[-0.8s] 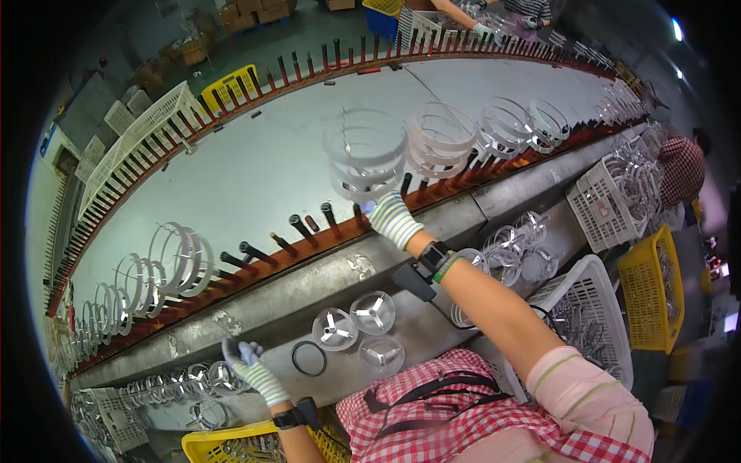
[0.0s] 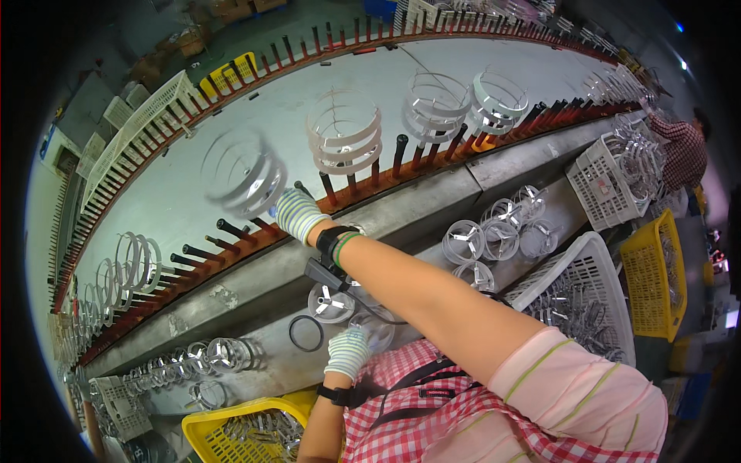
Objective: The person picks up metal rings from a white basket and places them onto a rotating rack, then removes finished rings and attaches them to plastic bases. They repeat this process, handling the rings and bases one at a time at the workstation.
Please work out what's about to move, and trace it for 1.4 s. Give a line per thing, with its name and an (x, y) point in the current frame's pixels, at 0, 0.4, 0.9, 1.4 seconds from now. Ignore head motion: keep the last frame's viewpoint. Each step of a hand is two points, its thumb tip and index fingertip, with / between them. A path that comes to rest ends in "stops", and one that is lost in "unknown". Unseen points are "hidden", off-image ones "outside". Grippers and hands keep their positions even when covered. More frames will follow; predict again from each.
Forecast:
gray three-ring frame: (245, 176) (210, 188) (74, 157) (537, 110)
pale three-ring frame: (373, 331) (305, 354) (170, 295) (157, 241)
left hand: (377, 339)/(371, 333) (292, 382)/(302, 378) (206, 280)/(199, 271) (181, 260)/(177, 257)
right hand: (273, 207)/(277, 207) (244, 222)/(246, 212) (120, 245)/(112, 232) (476, 125)/(474, 112)

